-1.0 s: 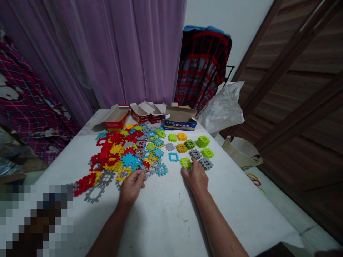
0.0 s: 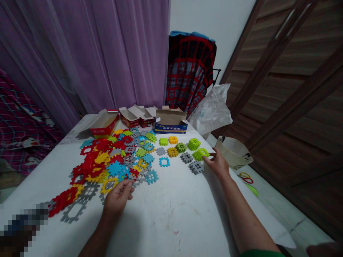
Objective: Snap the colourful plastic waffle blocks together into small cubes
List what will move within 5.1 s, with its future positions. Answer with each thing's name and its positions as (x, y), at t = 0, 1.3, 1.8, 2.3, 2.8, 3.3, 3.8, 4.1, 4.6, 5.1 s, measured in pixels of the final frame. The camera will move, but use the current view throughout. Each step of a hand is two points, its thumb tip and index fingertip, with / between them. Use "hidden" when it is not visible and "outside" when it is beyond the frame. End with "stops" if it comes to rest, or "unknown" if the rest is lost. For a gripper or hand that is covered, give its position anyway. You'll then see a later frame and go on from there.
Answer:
lime green solid waffle block: (141, 152) (141, 152) (141, 152) (141, 152) (141, 152) (139, 155) (142, 147) (157, 159) (172, 169) (174, 162)
right hand: (203, 155)/(211, 148) (200, 157)/(206, 149) (201, 157)/(206, 150) (206, 154)/(207, 150) (144, 156)/(144, 154) (142, 154)/(144, 155) (145, 145)/(145, 147) (162, 155)/(161, 158) (173, 175)/(175, 171) (175, 166)/(179, 164)

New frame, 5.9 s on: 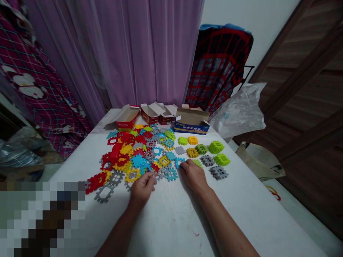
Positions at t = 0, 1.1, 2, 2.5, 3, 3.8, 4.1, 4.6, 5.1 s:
light blue perforated waffle block: hidden hidden hidden (169, 144) (171, 156) (168, 175) (169, 174) (170, 169) (163, 160)
left hand: (156, 176)/(157, 177) (152, 175)/(154, 173) (153, 175)/(156, 174) (153, 175)/(155, 175) (153, 174)/(154, 173) (154, 174)/(155, 173) (153, 175)/(155, 174) (154, 174)/(155, 173) (150, 171)/(151, 171)
right hand: (182, 168)/(180, 168) (166, 172)/(164, 169) (164, 157)/(165, 156) (169, 146)/(171, 146) (176, 152)/(172, 153) (167, 183)/(172, 176) (170, 181)/(174, 175) (171, 177)/(175, 169) (162, 163)/(166, 157)

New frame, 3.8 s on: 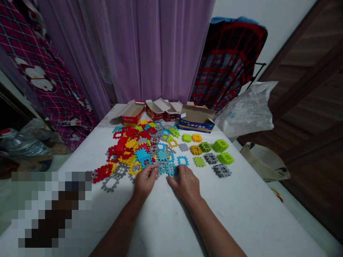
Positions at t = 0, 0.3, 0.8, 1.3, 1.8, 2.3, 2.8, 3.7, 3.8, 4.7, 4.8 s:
blue four-hole waffle block: (146, 161) (146, 161) (146, 161) (146, 161) (148, 160) (163, 149) (170, 158) (168, 160) (168, 160) (183, 160) (183, 160)
light blue perforated waffle block: (171, 170) (172, 169) (174, 165) (167, 156) (166, 156) stops
left hand: (158, 168)/(159, 168) (157, 168)/(158, 168) (158, 168)/(159, 167) (154, 165)/(155, 165) (128, 158)/(129, 155) (134, 159)/(134, 156) (136, 159)/(136, 157) (137, 158)/(137, 157) stops
right hand: (170, 177)/(175, 172) (173, 176)/(177, 170) (174, 172)/(179, 165) (166, 158)/(170, 152) (146, 163)/(149, 155) (164, 150)/(162, 147) (178, 161)/(174, 160) (164, 163)/(168, 156) (165, 163)/(168, 155) (189, 164)/(183, 155) (190, 164)/(184, 154)

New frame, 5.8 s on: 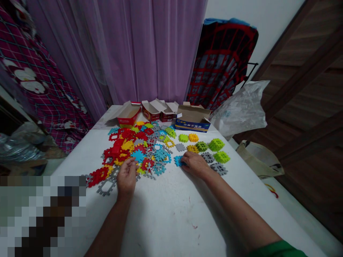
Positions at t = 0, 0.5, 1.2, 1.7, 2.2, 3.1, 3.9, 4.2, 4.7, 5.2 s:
blue solid waffle block: (138, 156) (138, 156) (138, 156) (138, 156) (138, 156) (138, 156) (138, 156) (138, 156) (134, 157) (177, 159)
left hand: (137, 161)/(135, 159) (136, 161)/(135, 159) (137, 161)/(135, 159) (138, 161)/(136, 159) (138, 162)/(136, 159) (138, 162)/(136, 159) (131, 162)/(131, 158) (122, 162)/(123, 157) (123, 161)/(123, 156) (127, 162)/(126, 157)
right hand: (184, 166)/(183, 163) (186, 162)/(185, 161) (184, 161)/(185, 154) (179, 162)/(185, 154) (182, 161)/(187, 158) (178, 161)/(178, 158) (171, 169)/(168, 166) (152, 163)/(149, 158) (137, 163)/(132, 153) (176, 165)/(176, 153)

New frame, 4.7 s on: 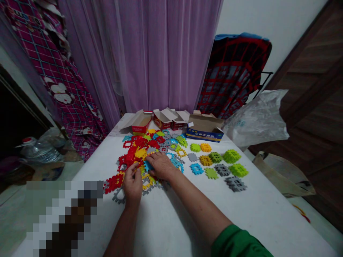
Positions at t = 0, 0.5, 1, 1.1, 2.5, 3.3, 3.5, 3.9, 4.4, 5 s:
blue solid waffle block: (148, 165) (190, 170) (193, 180) (192, 180) (189, 179) stops
grey perforated waffle block: hidden hidden hidden hidden (175, 146) (176, 166) (174, 166) (190, 171) (237, 179) (237, 182)
left hand: (138, 169)/(137, 163) (141, 169)/(140, 164) (142, 169)/(140, 164) (142, 169)/(140, 164) (141, 170)/(141, 165) (143, 170)/(143, 165) (142, 170)/(143, 164) (143, 170)/(143, 164) (145, 170)/(144, 164) (146, 171)/(144, 165)
right hand: (150, 171)/(146, 161) (189, 175)/(189, 163) (192, 187)/(190, 175) (192, 186)/(190, 177) (177, 149)/(175, 150) (175, 171)/(175, 162) (174, 170)/(174, 163) (189, 177)/(192, 170) (234, 184)/(244, 179) (239, 187)/(248, 181)

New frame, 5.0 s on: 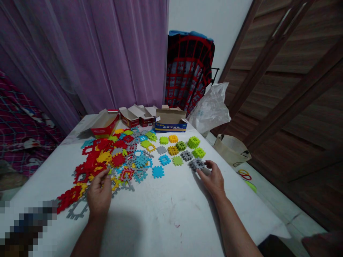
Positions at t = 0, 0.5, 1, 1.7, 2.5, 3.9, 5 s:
grey perforated waffle block: hidden hidden hidden hidden (131, 151) (143, 163) (197, 163)
right hand: (198, 168)/(205, 162) (197, 169)/(203, 162) (197, 169)/(203, 162) (183, 159)/(181, 156) (131, 150)/(133, 150) (144, 168)/(147, 162) (198, 167)/(207, 159)

